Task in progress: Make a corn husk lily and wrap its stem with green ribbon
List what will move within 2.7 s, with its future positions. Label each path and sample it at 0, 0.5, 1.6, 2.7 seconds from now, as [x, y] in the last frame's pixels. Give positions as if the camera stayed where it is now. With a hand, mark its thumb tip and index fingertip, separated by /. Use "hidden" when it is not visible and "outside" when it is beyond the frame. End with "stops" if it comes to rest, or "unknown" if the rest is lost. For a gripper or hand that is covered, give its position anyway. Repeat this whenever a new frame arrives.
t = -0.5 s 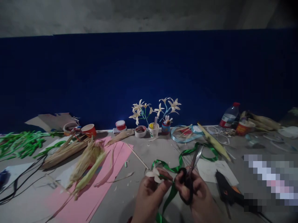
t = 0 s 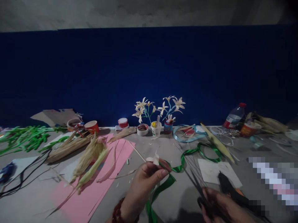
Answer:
black scissors: [202, 195] hidden [198, 208] [198, 205]
left hand: [170, 171]/[169, 173] [176, 172]/[174, 176] [173, 170]/[172, 173] [174, 171]/[173, 170]

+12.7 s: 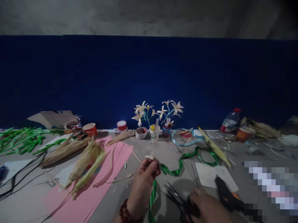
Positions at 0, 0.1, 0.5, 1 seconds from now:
black scissors: [182, 203] [181, 203] [176, 201] [176, 201]
corn husk lily: [151, 159] [153, 160] [158, 165] [164, 170]
left hand: [156, 160]/[155, 161] [157, 162]/[155, 164] [164, 168]/[160, 172] [171, 175]/[167, 176]

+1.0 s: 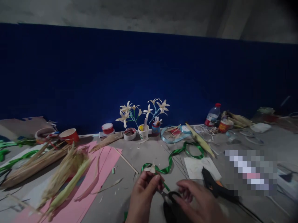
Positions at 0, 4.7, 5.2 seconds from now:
corn husk lily: [152, 171] [153, 163] [152, 163]
left hand: [159, 176]/[156, 177] [161, 169]/[155, 172] [161, 169]/[156, 172]

